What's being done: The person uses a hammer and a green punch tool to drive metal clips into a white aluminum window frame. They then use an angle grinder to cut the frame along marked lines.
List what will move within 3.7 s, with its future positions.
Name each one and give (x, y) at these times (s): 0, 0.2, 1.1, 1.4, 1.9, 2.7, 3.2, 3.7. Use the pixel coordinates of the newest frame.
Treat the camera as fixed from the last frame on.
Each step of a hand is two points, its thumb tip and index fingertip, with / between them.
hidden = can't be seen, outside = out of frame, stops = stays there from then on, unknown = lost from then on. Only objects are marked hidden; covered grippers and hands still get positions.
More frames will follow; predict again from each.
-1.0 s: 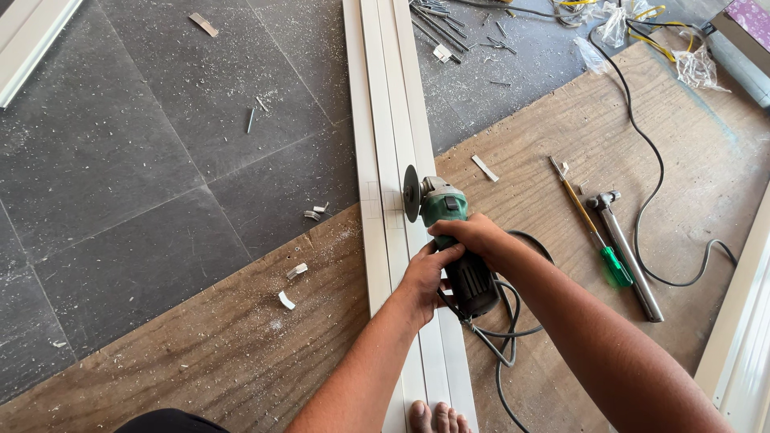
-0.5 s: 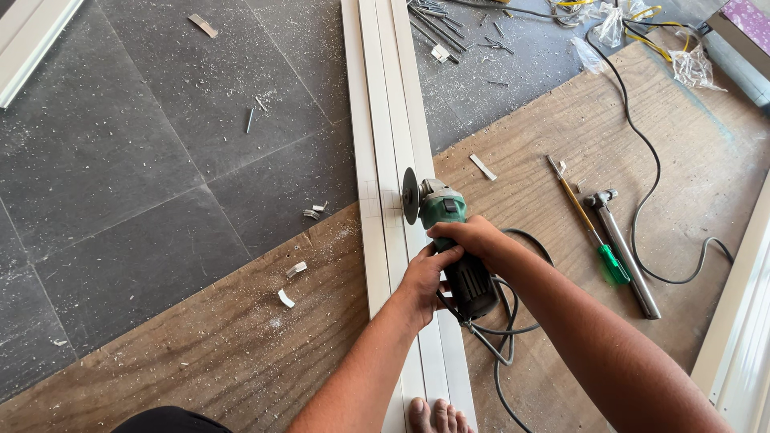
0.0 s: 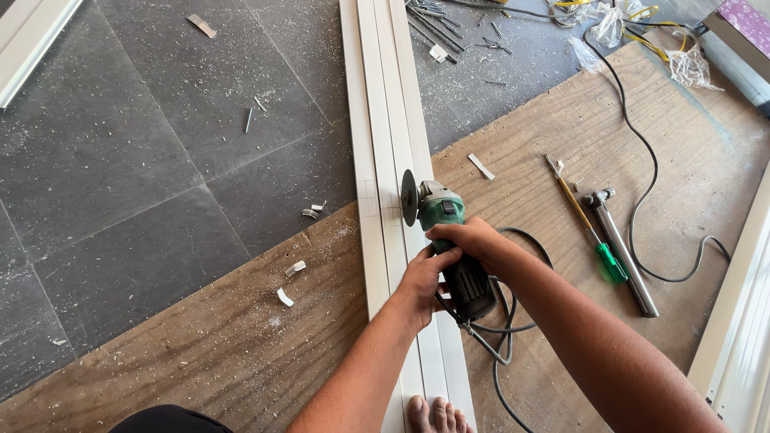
green and black angle grinder: (451, 243) (456, 244) (451, 232) (450, 232) (448, 232) (448, 232) (449, 232) (461, 229)
left hand: (459, 248)/(453, 246) (464, 251)/(458, 246) (461, 236)/(452, 233) (459, 236)/(450, 232) (458, 236)/(448, 232) (455, 236)/(448, 232) (456, 236)/(449, 234) (469, 237)/(457, 226)
right hand: (432, 233)/(445, 245) (436, 234)/(446, 246) (431, 220)/(444, 234) (431, 220)/(443, 234) (429, 222)/(442, 235) (428, 222)/(443, 235) (429, 222)/(442, 236) (441, 216)/(450, 229)

